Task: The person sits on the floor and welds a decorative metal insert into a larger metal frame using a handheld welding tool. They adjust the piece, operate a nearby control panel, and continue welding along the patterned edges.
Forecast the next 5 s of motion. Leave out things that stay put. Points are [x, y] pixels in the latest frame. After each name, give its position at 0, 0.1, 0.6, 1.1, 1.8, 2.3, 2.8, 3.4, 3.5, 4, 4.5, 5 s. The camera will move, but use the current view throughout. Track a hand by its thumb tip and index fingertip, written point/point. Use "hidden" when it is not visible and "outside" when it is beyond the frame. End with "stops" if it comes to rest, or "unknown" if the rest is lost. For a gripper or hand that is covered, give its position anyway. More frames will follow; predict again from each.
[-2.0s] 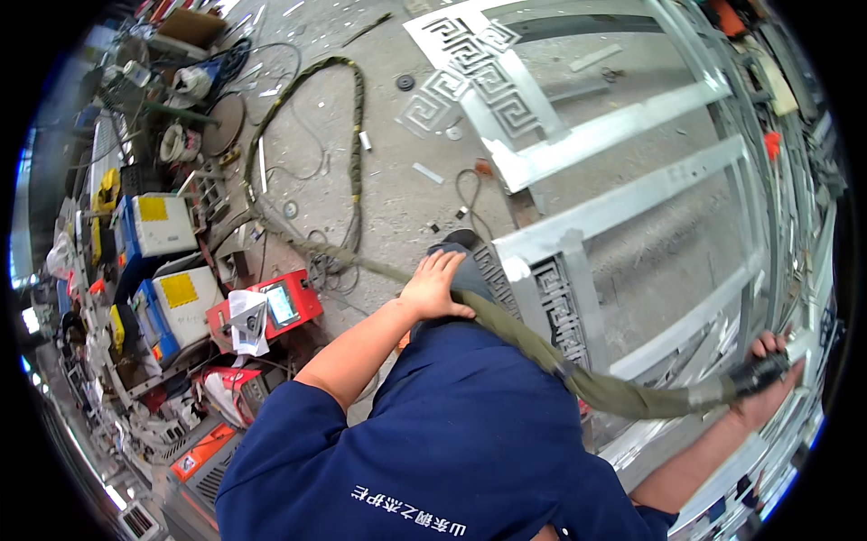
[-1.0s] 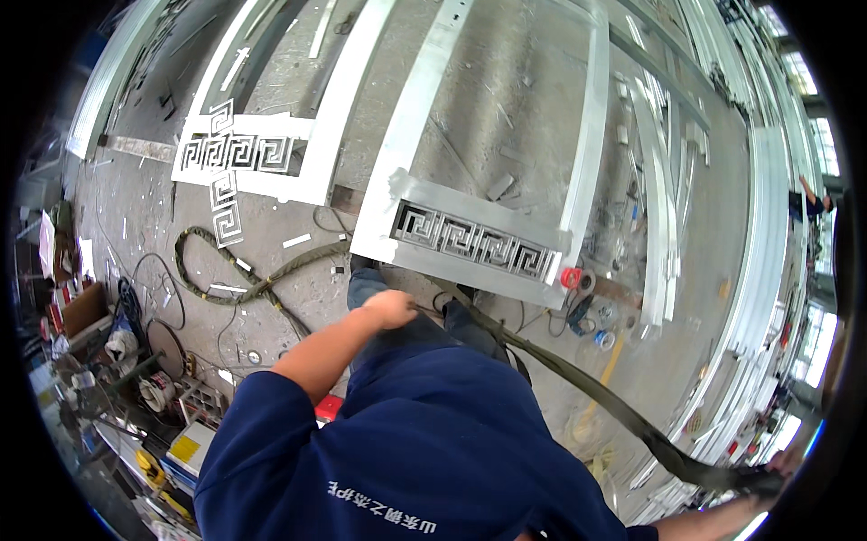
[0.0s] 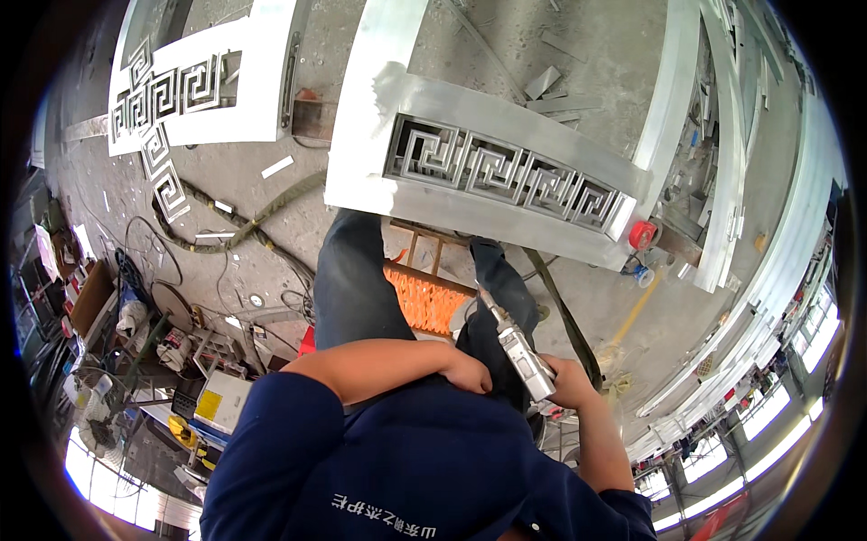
silver handheld welding gun: [523, 360] [513, 352] [501, 321] [469, 315] [476, 309] [483, 307] stops
green sleeved welding cable: [566, 318] [560, 313] [191, 247] stops
wooden stool with orange woven seat: [425, 295] [425, 295] [409, 288] [417, 238] [421, 244] stops
left hand: [479, 398]/[478, 398] [460, 381]/[463, 380] [375, 265]/[374, 264] [390, 236]/[384, 229] [463, 344]/[456, 336] [425, 444]/[420, 428] [464, 201]/[444, 146] [455, 202]/[431, 153] [452, 201]/[425, 155] stops
right hand: [536, 386]/[532, 359] [528, 380]/[523, 354] [512, 340]/[510, 315] [486, 338]/[487, 312] [487, 330]/[485, 309] [492, 324]/[493, 310] [487, 326]/[486, 302] [490, 324]/[487, 299] [490, 322]/[487, 297] [488, 324]/[487, 297] [521, 237]/[528, 224] [454, 137]/[464, 130]

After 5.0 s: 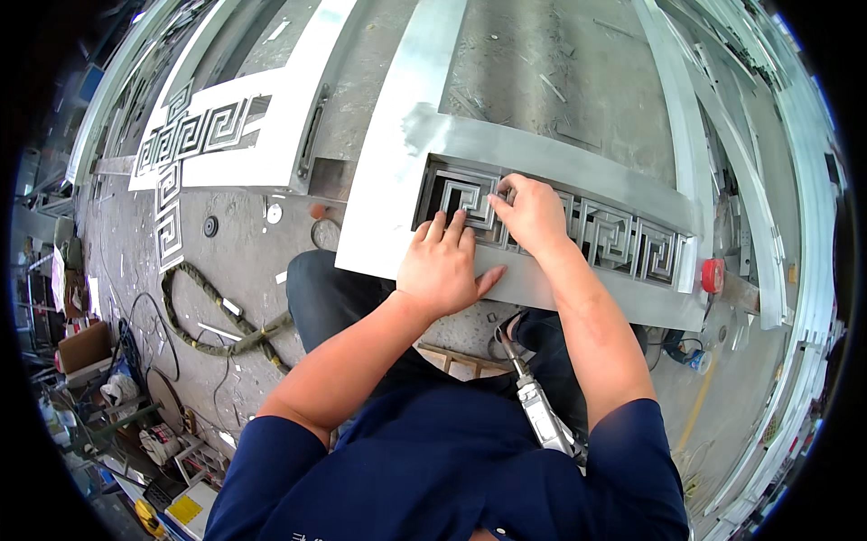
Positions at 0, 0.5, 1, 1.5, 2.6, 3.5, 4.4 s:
Greek-key patterned metal insert: [566, 223] [562, 226] [559, 232] [559, 232] [559, 232] [517, 235] [522, 248]
left hand: [496, 267]/[463, 228] [424, 198]/[432, 138] [409, 199]/[429, 147] [409, 216]/[423, 189] [423, 274]/[424, 257] [411, 264]/[432, 245] unknown
right hand: [492, 200]/[502, 194] [503, 230]/[506, 203] [537, 279]/[545, 260] [545, 289]/[550, 274] [514, 315]/[517, 287] [494, 201]/[494, 175] [478, 215]/[480, 195]

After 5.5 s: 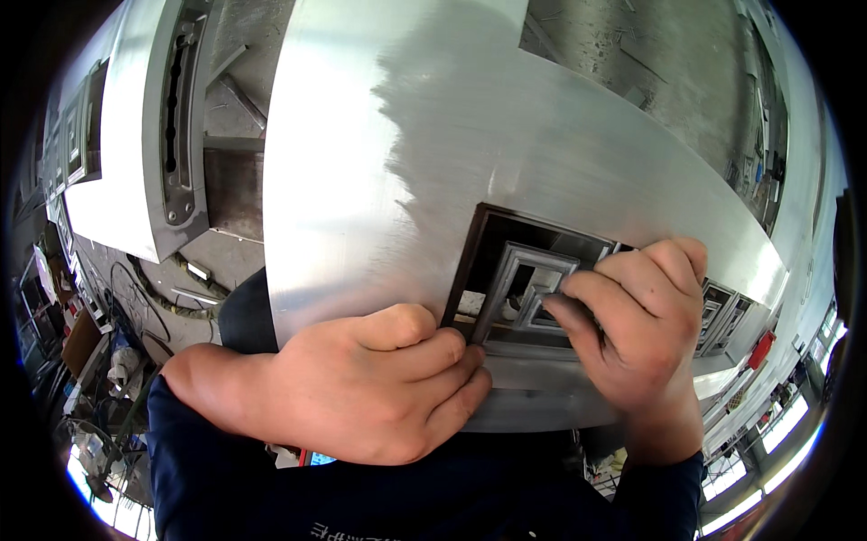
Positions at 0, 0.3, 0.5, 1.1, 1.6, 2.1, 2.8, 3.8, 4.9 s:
silver handheld welding gun: [557, 454] [557, 454] [557, 454] [557, 454] [557, 454] [590, 478] outside [572, 399] [585, 387]
Greek-key patterned metal insert: [603, 298] [604, 291] [600, 291] [646, 276] [654, 262] [658, 258] [642, 247] [644, 248] [649, 250]
left hand: [437, 401]/[464, 368] [444, 398]/[469, 372] [446, 399]/[470, 368] [540, 388]/[531, 302] [552, 356]/[511, 267] [559, 351]/[523, 260] [559, 350]/[523, 256] [561, 359]/[558, 278] [563, 362]/[545, 276]
right hand: [568, 307]/[574, 286] [568, 307]/[576, 297] [563, 309]/[575, 303] [569, 269]/[573, 259] [594, 467]/[598, 448] [574, 481]/[587, 469] outside/[661, 535] [624, 423]/[646, 400] [629, 413]/[656, 384]

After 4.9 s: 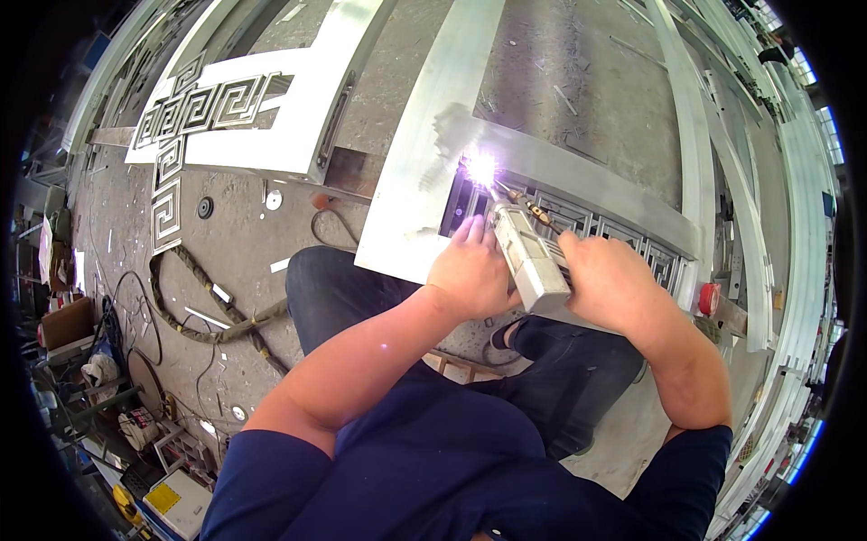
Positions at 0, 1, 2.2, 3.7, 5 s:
silver handheld welding gun: [526, 252] [521, 257] [523, 250] [710, 363] [695, 350]
left hand: [522, 286]/[502, 236] [517, 284]/[506, 236] [518, 284]/[506, 237] [531, 291]/[517, 230] [620, 328]/[614, 255]
right hand: [571, 289]/[577, 259] [563, 291]/[572, 267] [562, 284]/[570, 258] [681, 391]/[699, 369] [681, 379]/[694, 356]

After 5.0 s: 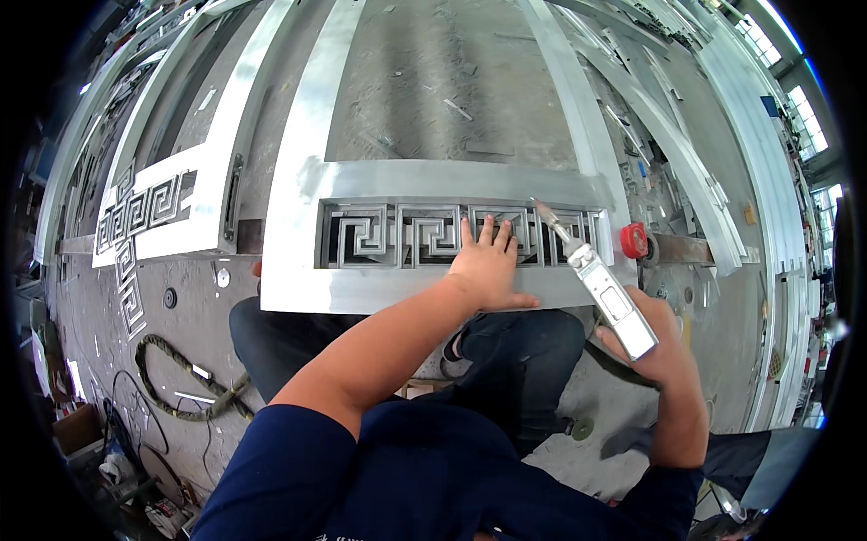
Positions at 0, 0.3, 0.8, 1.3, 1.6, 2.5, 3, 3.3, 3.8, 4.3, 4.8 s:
silver handheld welding gun: [608, 298] [532, 282] [484, 267] [481, 260] [483, 259] [499, 265] [483, 261] [484, 258] [482, 256] [491, 258] [497, 257]
left hand: [533, 303]/[508, 236] [534, 306]/[526, 250] [520, 286]/[510, 244] [487, 285]/[501, 239] [497, 290]/[509, 243] [523, 294]/[520, 254] [494, 270]/[500, 236] [532, 297]/[523, 247] [527, 306]/[518, 254] [535, 305]/[527, 250] [532, 305]/[527, 249]
right hand: [604, 333]/[613, 304] [560, 311]/[565, 280] [523, 294]/[520, 260] [510, 295]/[517, 257] [512, 294]/[520, 256] [526, 293]/[530, 263] [513, 290]/[518, 257] [512, 295]/[518, 258] [514, 293]/[517, 255] [517, 288]/[523, 257] [521, 286]/[530, 260]

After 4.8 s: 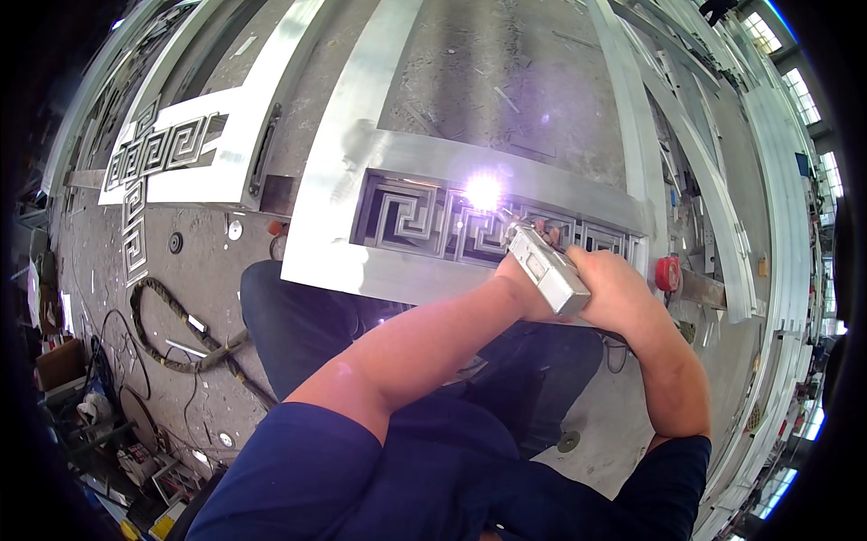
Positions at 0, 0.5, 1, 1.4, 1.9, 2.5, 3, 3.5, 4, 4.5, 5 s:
silver handheld welding gun: [545, 265] [611, 293] [613, 293] [590, 281] [590, 276] [591, 276] [598, 280] [602, 284] [591, 275] stops
left hand: [563, 318]/[567, 260] [565, 318]/[552, 246] [564, 316]/[549, 242] [562, 313]/[544, 248] [564, 310]/[543, 247] stops
right hand: [563, 300]/[576, 275] [622, 332]/[631, 310] [626, 324]/[634, 304] [609, 311]/[619, 291] [607, 310]/[617, 287] [609, 307]/[618, 286] [616, 312]/[622, 291] [615, 316]/[624, 295] [610, 306]/[618, 285] stops

